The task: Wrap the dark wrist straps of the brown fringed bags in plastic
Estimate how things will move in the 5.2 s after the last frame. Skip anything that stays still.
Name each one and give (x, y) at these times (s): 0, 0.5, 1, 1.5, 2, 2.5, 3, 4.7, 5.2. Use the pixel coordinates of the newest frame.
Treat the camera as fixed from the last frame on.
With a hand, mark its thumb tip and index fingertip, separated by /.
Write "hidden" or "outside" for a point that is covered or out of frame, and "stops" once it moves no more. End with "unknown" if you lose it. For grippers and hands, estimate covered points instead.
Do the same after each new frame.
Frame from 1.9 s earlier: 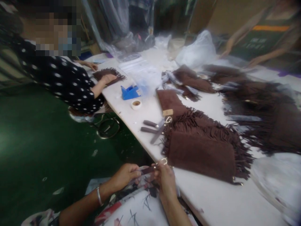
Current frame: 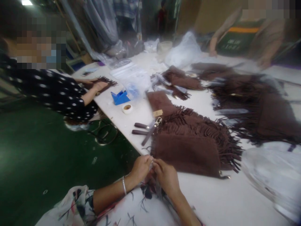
dark strap with metal clasp in clear plastic sleeve: (151, 166) (148, 169) (146, 168) (149, 165) (156, 166) (149, 173) (150, 172) hidden hidden
left hand: (154, 158)/(153, 165) (153, 159)/(152, 162) (148, 172)/(144, 173) (150, 164)/(147, 172) (158, 162)/(154, 169) (156, 163)/(156, 169) (157, 166)/(156, 167) unknown
right hand: (157, 165)/(153, 162) (157, 164)/(153, 163) (157, 165)/(156, 166) (159, 165)/(158, 164) (166, 167)/(164, 157) (166, 168)/(161, 163) (163, 175)/(159, 170) outside outside

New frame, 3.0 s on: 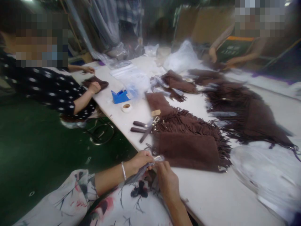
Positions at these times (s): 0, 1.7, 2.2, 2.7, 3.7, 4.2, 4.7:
right hand: (161, 169)/(156, 165) outside outside outside (155, 166)/(152, 167) stops

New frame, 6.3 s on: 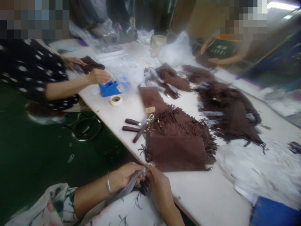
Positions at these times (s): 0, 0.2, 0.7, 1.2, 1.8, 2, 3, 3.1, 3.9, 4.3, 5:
dark strap with metal clasp in clear plastic sleeve: (138, 175) (138, 176) (136, 179) (135, 180) (135, 180) (135, 181) (137, 183) (137, 183) (137, 184) (137, 187) (138, 187)
left hand: (147, 170)/(146, 172) (147, 171)/(146, 173) (150, 172)/(148, 174) (146, 178)/(147, 178) (147, 176)/(145, 182) (147, 179)/(144, 183) (150, 181)/(147, 193) (149, 182)/(146, 194) (144, 165)/(147, 177) (147, 174)/(144, 178) (146, 177)/(145, 181)
right hand: (152, 174)/(145, 167) (152, 174)/(146, 168) (151, 174)/(149, 172) (153, 176)/(149, 175) (153, 174)/(151, 176) (151, 173)/(150, 175) (150, 172)/(150, 173) (150, 172)/(150, 173) (149, 172)/(149, 172) (150, 179)/(150, 171) (151, 186)/(151, 182)

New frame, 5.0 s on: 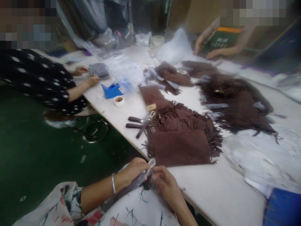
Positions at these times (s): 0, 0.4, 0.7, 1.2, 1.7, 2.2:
right hand: (154, 175)/(154, 173) (154, 176)/(155, 174) (157, 176)/(153, 176) (158, 175)/(152, 172) (157, 174)/(152, 173) (152, 164)/(146, 165)

